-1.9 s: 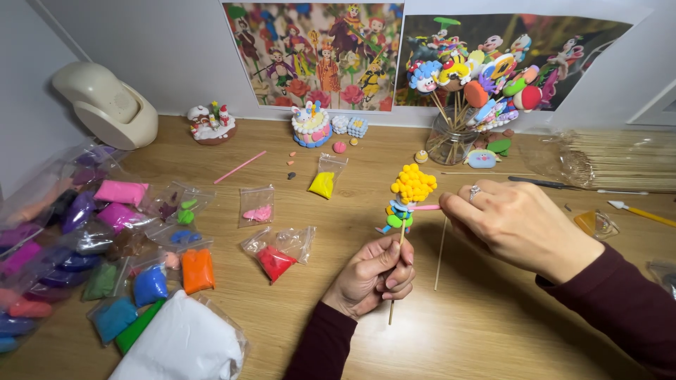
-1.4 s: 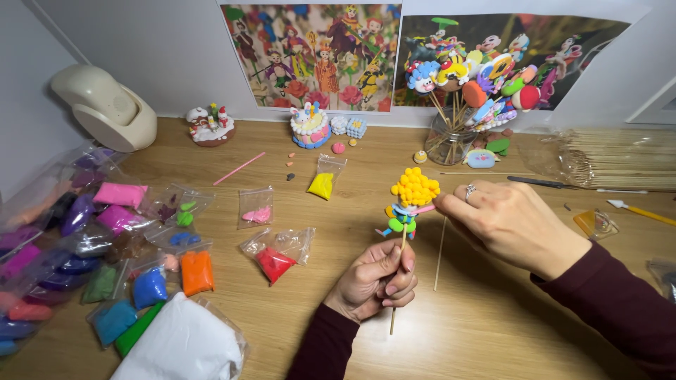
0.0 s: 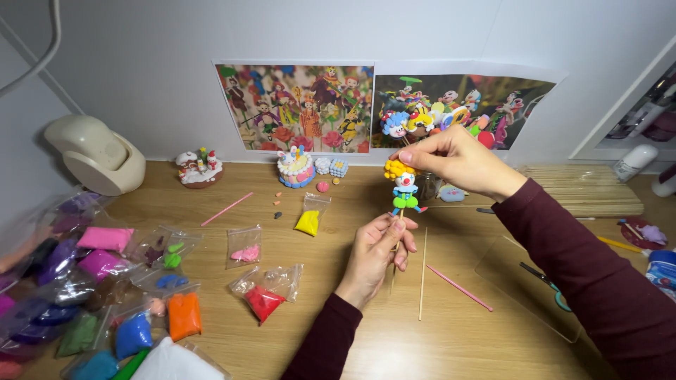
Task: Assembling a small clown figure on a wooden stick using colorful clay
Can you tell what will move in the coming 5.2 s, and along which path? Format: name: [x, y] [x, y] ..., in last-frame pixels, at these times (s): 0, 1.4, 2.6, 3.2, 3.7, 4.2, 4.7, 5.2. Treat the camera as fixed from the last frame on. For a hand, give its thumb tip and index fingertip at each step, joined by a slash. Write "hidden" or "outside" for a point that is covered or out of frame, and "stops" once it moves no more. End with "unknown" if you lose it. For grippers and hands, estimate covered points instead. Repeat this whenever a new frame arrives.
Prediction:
clay clown figure on a wooden stick: [405, 195] [398, 202] [369, 205] [377, 206] [378, 203] [363, 202] [369, 215] [374, 218]
left hand: [402, 219]/[415, 225] [391, 227]/[401, 232] [365, 228]/[375, 235] [372, 227]/[382, 232] [373, 225]/[383, 231] [359, 227]/[370, 230] [370, 237]/[380, 237] [373, 241]/[381, 241]
right hand: [400, 156]/[391, 158] [454, 154]/[437, 140] [402, 172]/[407, 160] [397, 168]/[388, 158] [402, 177]/[391, 154] [389, 224]/[386, 214] [379, 252]/[380, 251] [384, 250]/[385, 249]

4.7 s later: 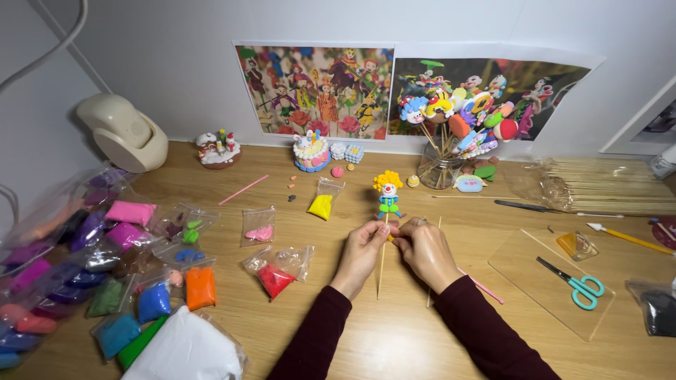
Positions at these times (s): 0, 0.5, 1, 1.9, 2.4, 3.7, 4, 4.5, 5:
clay clown figure on a wooden stick: [388, 203] [392, 206] [380, 204] [358, 183] [370, 187] [380, 188] [384, 184] [398, 184] [373, 175]
small lump of golden-yellow clay: [392, 237] [396, 239] [402, 236] [379, 223] stops
left hand: [387, 225]/[398, 225] [390, 230]/[398, 230] [381, 229]/[390, 233] [363, 215]/[369, 226] [371, 219]/[377, 231] [376, 220]/[388, 231] [375, 216]/[385, 224] [381, 214]/[390, 221] [364, 204]/[377, 212]
right hand: [396, 241]/[396, 240] [400, 239]/[401, 238] [403, 236]/[399, 234] [421, 243]/[402, 227] [398, 227]/[392, 215] [410, 232]/[410, 231] [407, 236]/[405, 231] [408, 229]/[406, 226] [432, 162]/[429, 149]

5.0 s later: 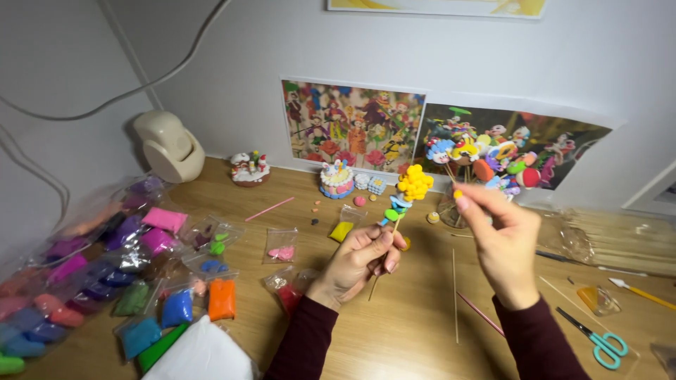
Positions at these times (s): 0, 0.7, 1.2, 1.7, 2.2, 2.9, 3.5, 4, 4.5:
clay clown figure on a wooden stick: [400, 206] [407, 209] [404, 203] [403, 200] [379, 204] [387, 221] [395, 228] stops
small lump of golden-yellow clay: [406, 244] [406, 244] [406, 244] [405, 241] [404, 240] [403, 266] hidden hidden hidden
tiny yellow clay ball: [457, 194] [436, 166] hidden hidden hidden hidden hidden hidden hidden
left hand: [390, 233]/[401, 242] [402, 239]/[412, 252] [399, 231]/[412, 241] [402, 227]/[414, 236] [379, 228]/[387, 232] [388, 246]/[398, 248] [395, 252]/[402, 255] [394, 249]/[402, 255] [394, 256]/[402, 263]
right hand: [459, 200]/[457, 187] [448, 186]/[435, 167] [462, 184]/[454, 156] [454, 185]/[445, 154] [402, 249]/[405, 239] [397, 272]/[399, 275] [441, 275]/[440, 273] [423, 288]/[418, 275] [440, 294]/[439, 283]

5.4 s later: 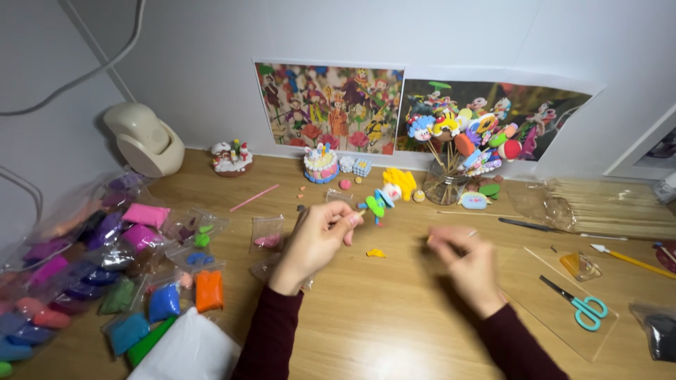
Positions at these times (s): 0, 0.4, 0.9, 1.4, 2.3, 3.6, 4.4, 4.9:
clay clown figure on a wooden stick: [384, 198] [387, 217] [387, 220] [390, 219] [369, 205] [385, 214] [388, 204] [394, 215]
small lump of golden-yellow clay: [375, 253] [375, 253] [375, 253] [375, 253] [376, 255] [389, 251] [398, 256] [404, 260]
tiny yellow clay ball: [430, 240] [401, 193] [399, 196] hidden hidden hidden hidden hidden
left hand: [359, 215]/[360, 232] [350, 223]/[352, 236] [345, 223]/[346, 239] [351, 223]/[350, 239] [369, 229]/[376, 231] [382, 239]/[391, 242] [384, 229]/[392, 233] [394, 240]/[401, 243]
right hand: [432, 242]/[430, 240] [405, 191]/[398, 187] [402, 192]/[391, 196] [422, 191]/[396, 193] [378, 264]/[380, 258] [391, 260]/[386, 250] [412, 256]/[416, 256] [404, 266]/[403, 266]

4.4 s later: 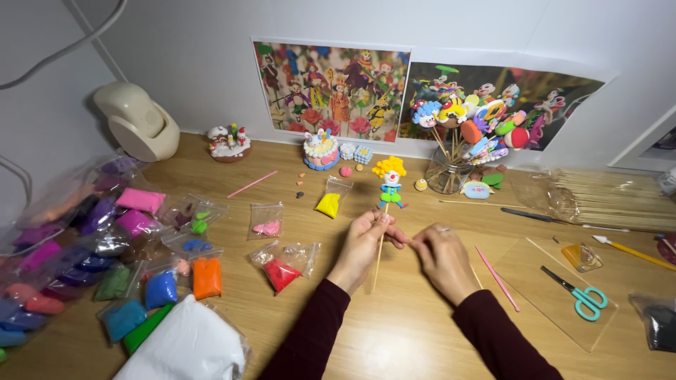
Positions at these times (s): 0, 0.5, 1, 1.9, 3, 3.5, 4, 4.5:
clay clown figure on a wooden stick: [391, 190] [396, 201] [414, 212] [395, 181] [397, 214] [400, 220] [401, 219] [406, 218]
tiny yellow clay ball: hidden hidden hidden hidden [441, 201] [412, 198] [412, 197] hidden
left hand: [386, 215]/[394, 219] [395, 226]/[402, 230] [408, 236]/[415, 242] [385, 205]/[391, 213] [365, 223]/[363, 237] [365, 225]/[361, 242] [365, 223]/[361, 240] [369, 220]/[368, 236]
right hand: [413, 242]/[417, 243] [405, 252]/[404, 253] [434, 254]/[428, 253] [430, 267]/[424, 255] [444, 203]/[444, 200] [421, 201]/[414, 198] [433, 212]/[415, 203] [439, 211]/[417, 198]

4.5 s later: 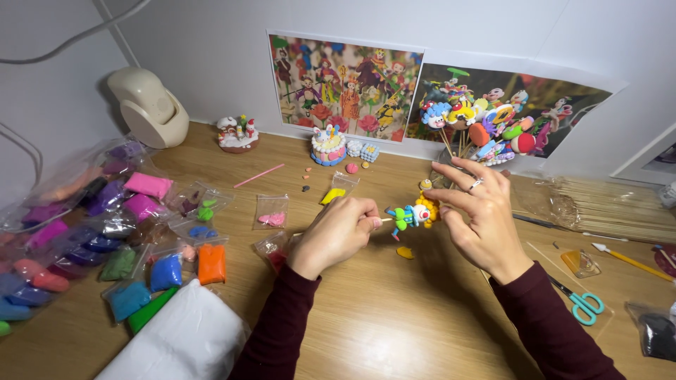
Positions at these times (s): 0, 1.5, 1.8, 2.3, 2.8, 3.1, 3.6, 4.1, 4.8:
clay clown figure on a wooden stick: [412, 215] [401, 204] [407, 208] [405, 196] [405, 182] [402, 185] [410, 186] [403, 189] [418, 195]
tiny yellow clay ball: hidden hidden hidden hidden hidden hidden hidden [460, 196] [448, 166]
left hand: [375, 215]/[373, 231] [400, 233]/[402, 233] [405, 235]/[408, 236] [400, 222]/[402, 224] [399, 211]/[400, 215] [396, 213]/[398, 216] [402, 216]/[404, 219] [400, 217]/[407, 225] [410, 219]/[419, 225]
right hand: [445, 210]/[424, 196] [406, 254]/[407, 253] [416, 256]/[415, 255] [423, 262]/[420, 241] [427, 259]/[422, 244] [430, 252]/[430, 238] [440, 248]/[440, 242] [460, 200]/[461, 194] [450, 172]/[451, 163]

